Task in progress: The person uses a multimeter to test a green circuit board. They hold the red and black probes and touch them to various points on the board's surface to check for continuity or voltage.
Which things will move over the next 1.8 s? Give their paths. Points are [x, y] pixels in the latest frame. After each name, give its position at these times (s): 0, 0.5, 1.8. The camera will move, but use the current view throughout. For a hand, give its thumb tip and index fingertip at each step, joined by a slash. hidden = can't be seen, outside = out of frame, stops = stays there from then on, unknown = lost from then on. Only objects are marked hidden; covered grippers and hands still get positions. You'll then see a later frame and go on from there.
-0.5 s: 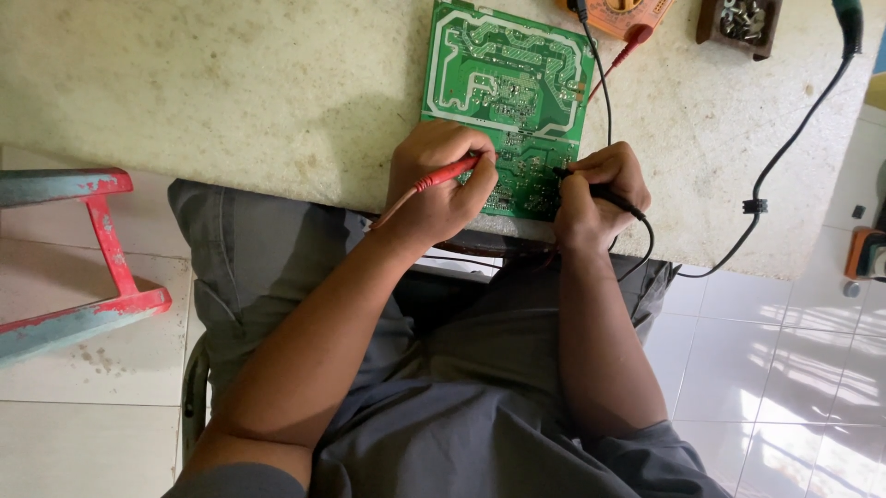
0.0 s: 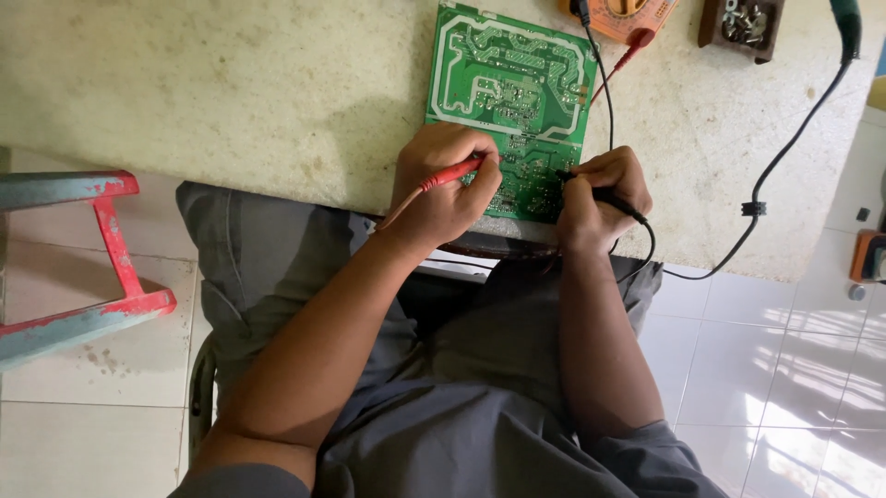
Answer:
right hand: [585, 183]/[589, 188] [588, 184]/[592, 191] [586, 184]/[608, 194]

